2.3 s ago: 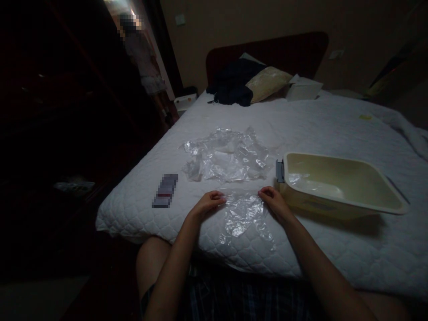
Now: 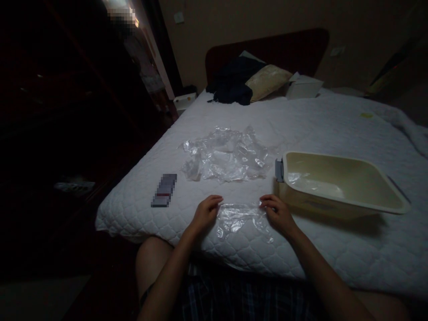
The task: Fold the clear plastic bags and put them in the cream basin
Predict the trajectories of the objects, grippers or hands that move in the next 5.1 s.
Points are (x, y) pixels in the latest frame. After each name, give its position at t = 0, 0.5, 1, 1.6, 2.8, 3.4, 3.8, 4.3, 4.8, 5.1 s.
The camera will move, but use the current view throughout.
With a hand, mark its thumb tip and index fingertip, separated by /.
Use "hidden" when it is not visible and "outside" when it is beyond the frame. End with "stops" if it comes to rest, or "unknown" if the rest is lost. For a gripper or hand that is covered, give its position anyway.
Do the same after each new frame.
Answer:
clear plastic bag: (242, 221) (244, 219) (250, 219) (244, 218) (244, 216) (243, 215) (242, 214) (243, 213) (247, 213) (248, 214)
left hand: (215, 207)/(223, 201) (233, 228)/(237, 213) (233, 229)/(237, 212) (234, 231)/(238, 212) (228, 209)/(225, 193) (230, 201)/(225, 205) (228, 202)/(225, 203) (227, 204)/(225, 200) (243, 218)/(241, 214) (244, 219)/(241, 213)
right hand: (267, 207)/(260, 208) (266, 199)/(260, 194) (224, 213)/(221, 199) (266, 196)/(259, 195) (263, 204)/(264, 203) stops

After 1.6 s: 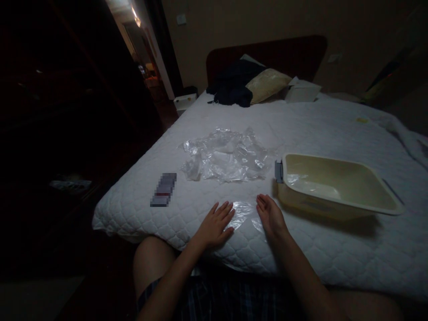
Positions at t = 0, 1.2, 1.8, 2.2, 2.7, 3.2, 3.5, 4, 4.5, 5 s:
left hand: (234, 231)/(238, 212) (228, 209)/(224, 193) (230, 201)/(225, 205) (228, 202)/(225, 203) (227, 204)/(224, 200) (243, 218)/(241, 214) (243, 220)/(241, 213) (252, 237)/(251, 232) (243, 241)/(249, 230) (231, 200)/(229, 199)
right hand: (265, 196)/(259, 196) (262, 205)/(263, 203) (260, 204)/(261, 199) stops

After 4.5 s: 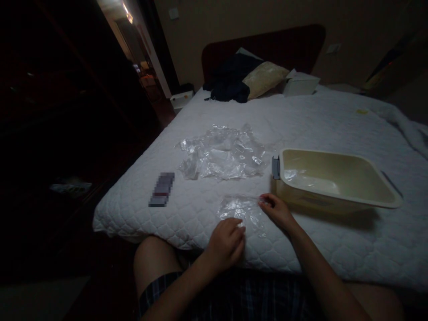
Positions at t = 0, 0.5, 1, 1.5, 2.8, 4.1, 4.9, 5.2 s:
left hand: (241, 238)/(247, 228) (229, 198)/(227, 197) (227, 194)/(225, 194) (225, 203)/(226, 190) (213, 212)/(220, 208) (220, 228)/(228, 216) (222, 213)/(219, 197) (220, 213)/(219, 203)
right hand: (260, 203)/(260, 198) (260, 202)/(259, 195) (259, 202)/(259, 195) (258, 205)/(259, 193) (265, 220)/(255, 216) (276, 198)/(263, 198) (261, 204)/(261, 196) (256, 212)/(255, 204)

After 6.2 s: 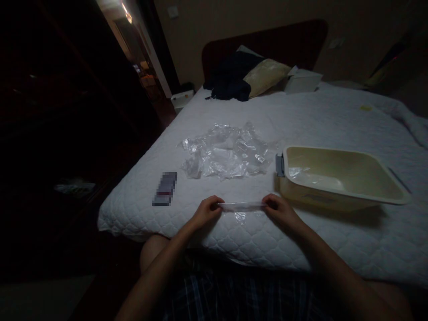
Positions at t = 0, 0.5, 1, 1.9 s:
left hand: (220, 209)/(224, 204) (221, 224)/(229, 218) (222, 235)/(231, 221) (223, 226)/(227, 212)
right hand: (264, 207)/(263, 206) (274, 217)/(263, 214) (261, 217)/(255, 205) (270, 203)/(264, 202)

